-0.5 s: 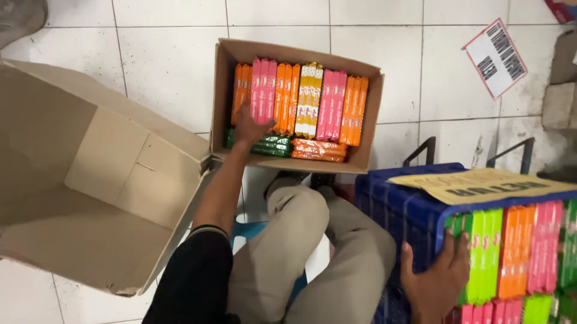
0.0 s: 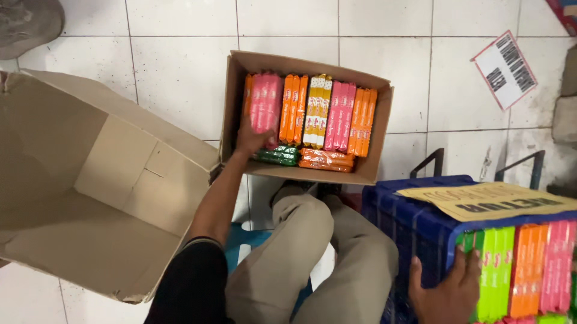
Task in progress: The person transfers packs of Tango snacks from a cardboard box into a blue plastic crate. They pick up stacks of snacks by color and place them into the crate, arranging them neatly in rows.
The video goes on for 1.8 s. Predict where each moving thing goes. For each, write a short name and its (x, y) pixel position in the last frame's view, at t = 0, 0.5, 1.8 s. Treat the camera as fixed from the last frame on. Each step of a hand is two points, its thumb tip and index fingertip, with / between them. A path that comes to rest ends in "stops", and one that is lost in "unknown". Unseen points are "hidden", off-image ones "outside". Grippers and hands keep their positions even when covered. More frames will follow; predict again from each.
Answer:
stack of pink Tango wafer packs: (265, 107) (282, 122) (440, 240)
left hand: (274, 134)/(260, 122) (272, 163)/(264, 131) (336, 219)/(330, 191)
right hand: (419, 261)/(463, 249) (423, 278)/(459, 273) (420, 212)/(484, 210)

